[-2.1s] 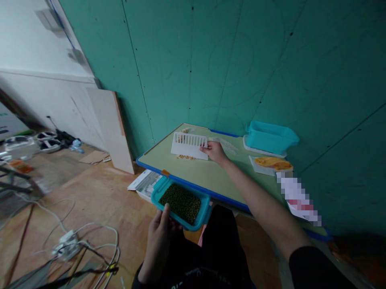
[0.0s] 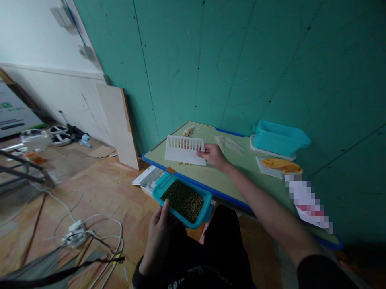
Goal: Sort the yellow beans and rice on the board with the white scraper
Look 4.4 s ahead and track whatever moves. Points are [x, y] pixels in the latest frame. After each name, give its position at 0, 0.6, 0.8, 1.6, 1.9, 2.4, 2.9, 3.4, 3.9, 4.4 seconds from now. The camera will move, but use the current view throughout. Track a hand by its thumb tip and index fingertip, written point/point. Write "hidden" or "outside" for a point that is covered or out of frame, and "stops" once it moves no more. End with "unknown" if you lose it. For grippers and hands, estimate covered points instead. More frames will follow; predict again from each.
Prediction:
white slotted plastic scraper: [185, 150] [185, 154] [185, 156] [202, 140] [192, 142] [188, 145] [185, 147] [180, 149] stops
teal plastic container of green and yellow beans: [183, 201] [182, 200] [181, 200] [182, 201] [183, 201] [183, 201] [182, 202] [179, 202] [169, 196] [170, 195]
left hand: [171, 201]/[173, 211] [168, 199]/[173, 203] [167, 199]/[172, 204] [171, 201]/[173, 210] [171, 203]/[174, 211] [171, 202]/[173, 212] [169, 202]/[172, 209] [164, 202]/[167, 207] [153, 195]/[157, 199] [153, 190]/[156, 199]
right hand: [194, 154]/[194, 151] [194, 160]/[194, 156] [197, 163]/[194, 160] [212, 146]/[212, 143] [201, 146]/[202, 145] [197, 148]/[198, 146] [192, 148]/[195, 148] [188, 151]/[190, 150] stops

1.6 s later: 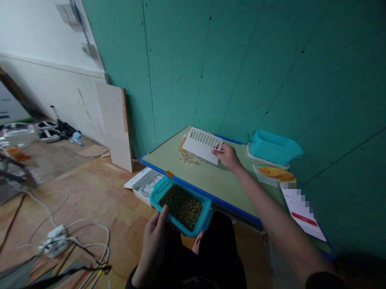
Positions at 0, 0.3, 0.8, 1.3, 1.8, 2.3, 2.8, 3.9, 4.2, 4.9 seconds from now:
white slotted plastic scraper: [202, 145] [192, 147] [188, 149] [185, 151] [180, 153] [181, 151] [180, 151] [180, 152] [176, 155] [173, 160]
teal plastic container of green and yellow beans: [180, 206] [181, 207] [182, 207] [180, 208] [177, 208] [166, 201] [168, 200] [169, 200] stops
left hand: [170, 207]/[171, 216] [170, 208]/[172, 216] [169, 208]/[171, 218] [167, 207]/[169, 215] [162, 207]/[165, 213] [151, 200]/[154, 203] [151, 194]/[152, 203] [153, 192]/[154, 203] [153, 192]/[153, 203] [156, 191]/[157, 202]
right hand: [211, 152]/[212, 149] [201, 151]/[201, 150] [197, 152]/[197, 151] [192, 153]/[195, 152] [188, 155]/[190, 154] [189, 155]/[189, 153] [188, 156]/[188, 154] [186, 157]/[187, 156] [183, 160]/[184, 157] [181, 167]/[182, 163]

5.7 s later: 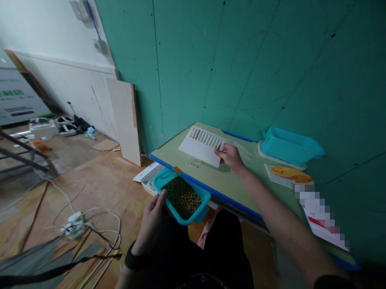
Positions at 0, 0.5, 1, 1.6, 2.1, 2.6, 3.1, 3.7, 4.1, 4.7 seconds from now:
white slotted plastic scraper: [202, 145] [194, 152] [190, 154] [188, 157] [192, 158] [235, 184] [212, 176] [217, 174] [229, 153] [225, 157]
left hand: [168, 191]/[168, 201] [170, 192]/[171, 197] [169, 192]/[172, 199] [173, 192]/[174, 200] [177, 194]/[179, 201] [176, 195]/[179, 202] [171, 193]/[174, 201] [171, 193]/[174, 201] [173, 198]/[175, 204] unknown
right hand: [211, 149]/[214, 149] [205, 155]/[205, 154] [200, 157]/[201, 156] [198, 161]/[198, 159] [204, 164]/[203, 161] [251, 202]/[249, 203] [226, 191]/[224, 192] [232, 187]/[230, 188] [240, 159]/[240, 158] [235, 160]/[236, 160]

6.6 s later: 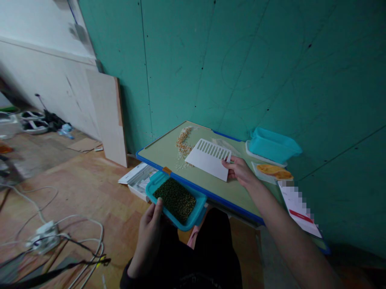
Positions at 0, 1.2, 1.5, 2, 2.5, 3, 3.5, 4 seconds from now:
white slotted plastic scraper: [209, 159] [203, 160] [202, 162] [201, 164] [199, 166] [199, 167] [200, 169] [203, 161]
right hand: [220, 162]/[220, 161] [215, 164]/[216, 163] [213, 165]/[215, 164] [213, 166]/[214, 165] [211, 169]/[213, 167] [212, 171]/[213, 169] [211, 178]/[211, 173] [214, 168]/[216, 167]

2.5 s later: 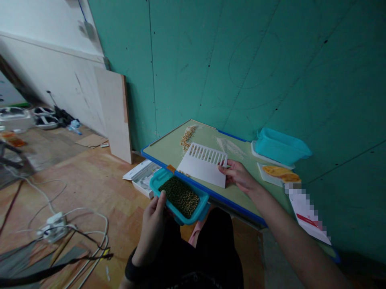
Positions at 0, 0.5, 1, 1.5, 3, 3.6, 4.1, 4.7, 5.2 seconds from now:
white slotted plastic scraper: [203, 165] [204, 166] [205, 168] [208, 160] [195, 141] [189, 144] [186, 146] [184, 148] [183, 149]
left hand: [166, 194]/[170, 201] [165, 191]/[167, 202] [166, 190]/[168, 200] [166, 191]/[168, 202] [161, 190]/[161, 199] [160, 192]/[161, 198] [159, 192]/[163, 194] stops
right hand: [216, 168]/[218, 166] [217, 171]/[217, 168] [216, 177]/[216, 173] [220, 168]/[221, 166] [203, 147]/[205, 148] [199, 149]/[200, 149] [195, 151]/[196, 150] [193, 152]/[194, 151] [192, 153]/[193, 151]

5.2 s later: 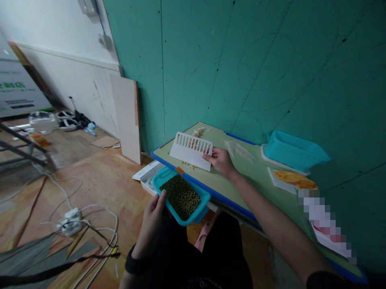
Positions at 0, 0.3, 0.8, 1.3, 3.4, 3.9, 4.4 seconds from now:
white slotted plastic scraper: [191, 152] [189, 153] [189, 154] [192, 157] [215, 170] [214, 170] [212, 166]
right hand: [201, 156]/[201, 154] [199, 157]/[199, 155] [199, 159]/[200, 157] [202, 162]/[201, 158] [228, 178]/[227, 176] [227, 178]/[227, 177] [223, 175]/[223, 174]

